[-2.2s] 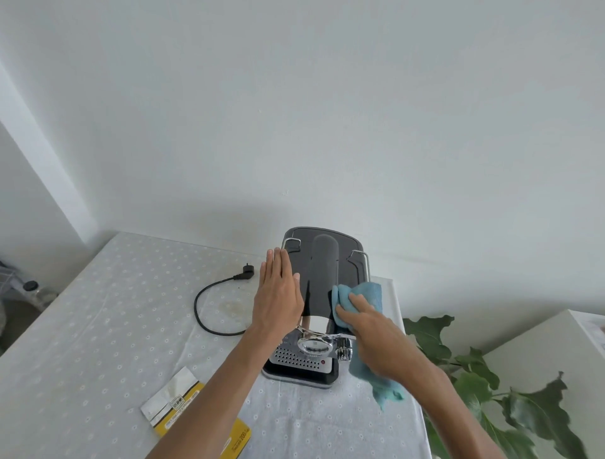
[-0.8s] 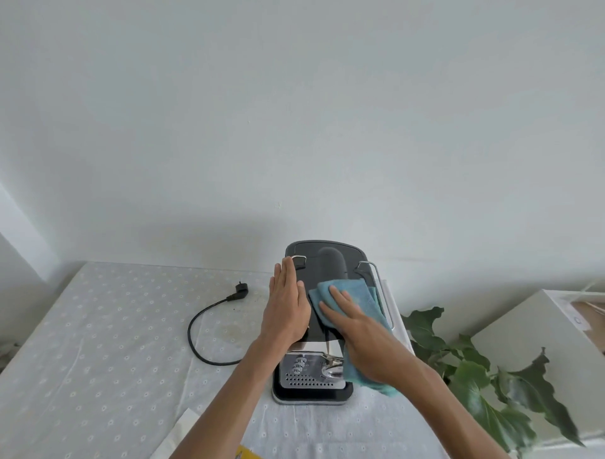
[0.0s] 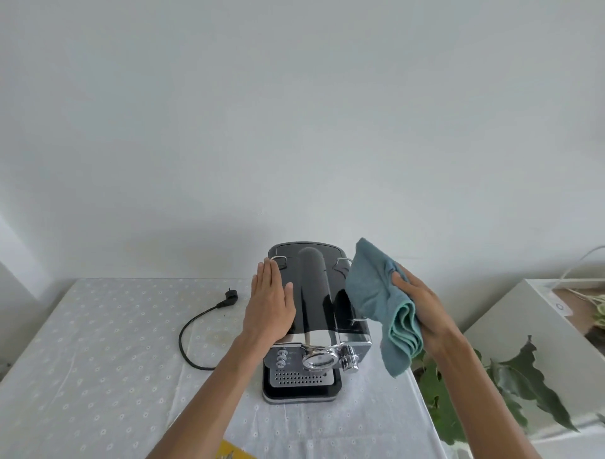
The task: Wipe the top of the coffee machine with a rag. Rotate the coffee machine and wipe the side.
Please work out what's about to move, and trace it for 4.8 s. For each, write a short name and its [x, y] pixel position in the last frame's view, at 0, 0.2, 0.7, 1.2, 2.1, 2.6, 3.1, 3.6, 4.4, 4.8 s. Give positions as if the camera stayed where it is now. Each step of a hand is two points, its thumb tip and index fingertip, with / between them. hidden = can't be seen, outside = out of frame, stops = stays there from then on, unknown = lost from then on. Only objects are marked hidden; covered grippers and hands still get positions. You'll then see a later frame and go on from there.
blue cleaning rag: [385, 303] [404, 313] [427, 386] [403, 441] [394, 440] stops
black coffee machine: [310, 318] [310, 318] [310, 318] [310, 318] [308, 317] [309, 314] [301, 322] [296, 326] [297, 333] [290, 332]
left hand: [288, 282]/[271, 260] [301, 287]/[277, 262] [312, 315]/[281, 288] [317, 331]/[285, 306] [275, 277]/[277, 283] [267, 274]/[267, 256] [280, 251]/[300, 244] [299, 257]/[316, 254] [316, 300]/[304, 273] [377, 382]/[366, 343]
right hand: [390, 275]/[377, 265] [411, 287]/[396, 274] [424, 353]/[409, 332] [363, 452]/[370, 413] [360, 281]/[355, 287] [361, 276]/[353, 262] [346, 316]/[372, 288] [296, 349]/[351, 322] [367, 382]/[397, 344] [414, 420]/[414, 414]

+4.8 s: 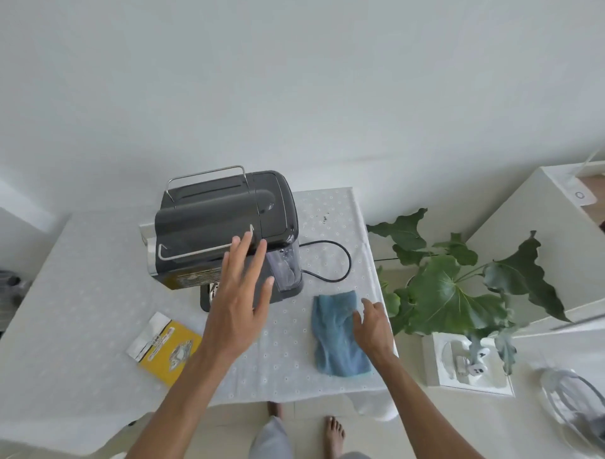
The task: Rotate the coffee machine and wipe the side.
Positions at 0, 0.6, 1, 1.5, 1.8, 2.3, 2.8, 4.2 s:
blue cleaning rag: [338, 335] [341, 334] [343, 318] [342, 277] [344, 274] [329, 267] [325, 268] [329, 259]
left hand: [268, 275]/[261, 240] [319, 311]/[316, 313] [332, 307]/[333, 298] [338, 267]/[333, 253] [336, 260]/[331, 243] [324, 246]/[322, 235] [322, 242]/[323, 232] [322, 239]/[304, 234]
right hand: [357, 312]/[362, 307] [341, 302]/[348, 304] [345, 293]/[340, 291] [364, 257]/[357, 236] [368, 246]/[351, 229] [351, 234]/[348, 206] [355, 244]/[349, 244] [366, 220]/[372, 221]

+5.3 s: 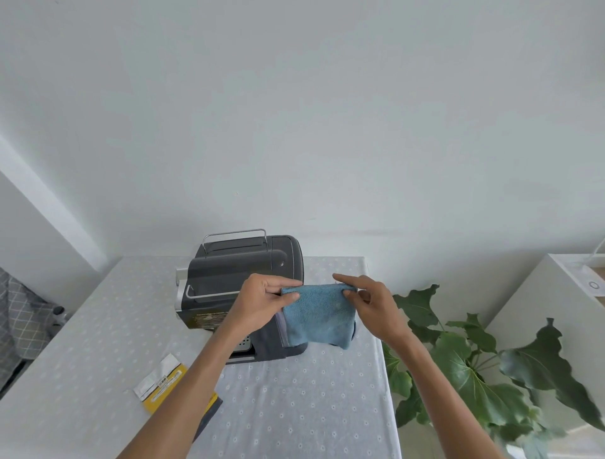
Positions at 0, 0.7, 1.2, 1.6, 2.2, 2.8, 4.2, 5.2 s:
blue cleaning rag: [320, 315] [304, 289] [292, 278] [298, 287] [299, 298] [302, 291] [304, 308] [284, 322]
left hand: [297, 297]/[301, 284] [286, 258]/[284, 250] [285, 248]/[286, 239] [273, 254]/[279, 236] [298, 268]/[300, 243] [300, 267]/[302, 245] [300, 268]/[301, 244] [273, 279]/[291, 257]
right hand: [347, 290]/[334, 275] [326, 249]/[322, 241] [295, 264]/[302, 244] [304, 265]/[305, 252] [309, 270]/[306, 259] [309, 265]/[303, 253] [310, 285]/[309, 273] [305, 315]/[317, 303]

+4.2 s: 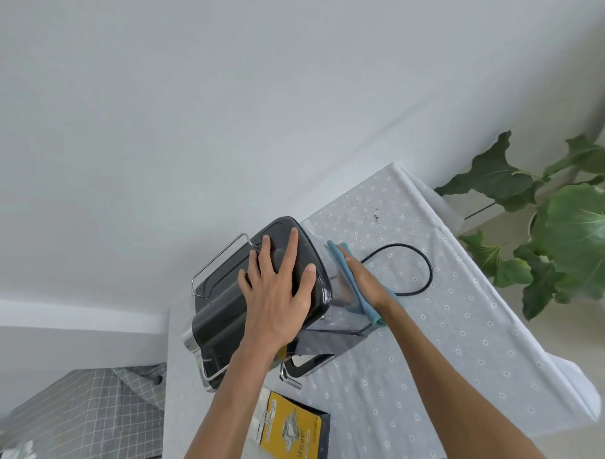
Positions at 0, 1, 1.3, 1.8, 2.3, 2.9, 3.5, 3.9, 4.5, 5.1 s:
blue cleaning rag: [354, 285] [340, 324] [328, 327] [340, 334] [359, 322] [353, 311] [341, 287] [343, 292] [337, 270] [356, 311]
left hand: [311, 266]/[295, 228] [289, 295]/[292, 255] [294, 297]/[294, 255] [288, 311]/[293, 255] [287, 313]/[293, 258] [287, 301]/[285, 254] [293, 293]/[289, 249] stops
right hand: [345, 254]/[334, 239] [357, 313]/[364, 282] [334, 315]/[344, 284] [350, 322]/[363, 302] [370, 302]/[351, 289] [340, 279]/[326, 281] [329, 249]/[319, 236] [334, 260]/[324, 248] [321, 237]/[307, 234] [347, 278]/[328, 283]

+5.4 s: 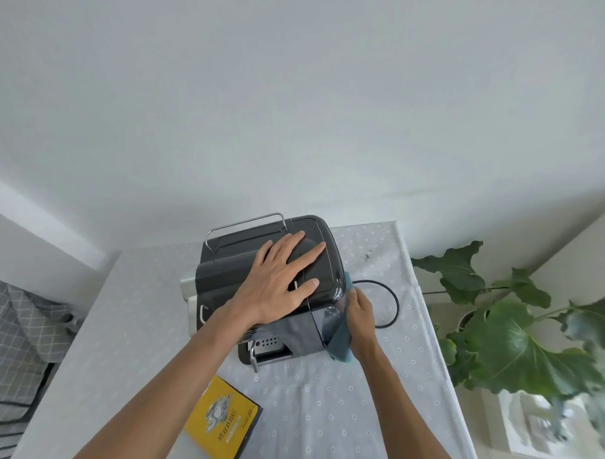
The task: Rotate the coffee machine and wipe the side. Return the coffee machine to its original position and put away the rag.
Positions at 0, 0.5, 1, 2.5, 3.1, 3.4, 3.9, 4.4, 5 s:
blue cleaning rag: [342, 325] [388, 321] [419, 287] [394, 393] stops
black coffee machine: [269, 289] [269, 289] [269, 289] [269, 289] [269, 289] [269, 289] [272, 293] [270, 290] [257, 256]
left hand: [314, 279]/[322, 242] [316, 271]/[320, 241] [380, 277]/[378, 276] outside/[376, 426] [370, 302]/[358, 250] [285, 254]/[269, 206] [245, 232]/[261, 208] [231, 220]/[263, 205] [188, 217]/[194, 191]
right hand: [349, 291]/[339, 306] [398, 290]/[387, 287] [430, 245]/[415, 250] [431, 456]/[428, 426] [431, 277]/[440, 241] [358, 260]/[394, 224] [261, 300]/[307, 283] [271, 294]/[312, 276] [276, 211]/[281, 180]

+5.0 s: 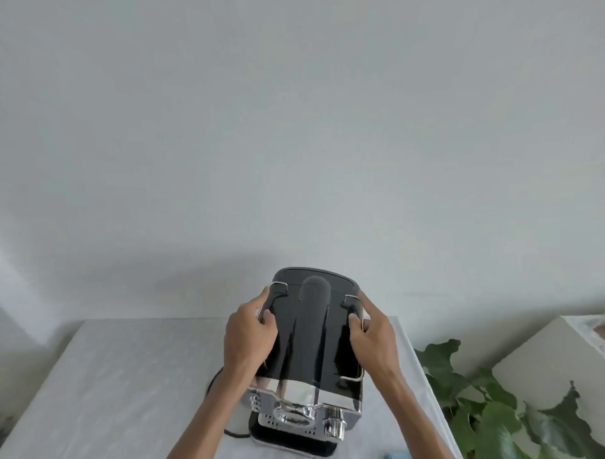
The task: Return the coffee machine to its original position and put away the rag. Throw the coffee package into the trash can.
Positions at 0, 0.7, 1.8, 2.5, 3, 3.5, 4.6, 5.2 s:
black coffee machine: [308, 356] [316, 355] [322, 351] [322, 351] [322, 351] [322, 351] hidden hidden
left hand: [262, 312]/[268, 284] [280, 331]/[275, 300] outside outside outside outside outside outside
right hand: [357, 317]/[359, 286] [362, 318]/[356, 290] outside/[323, 453] outside outside outside outside outside

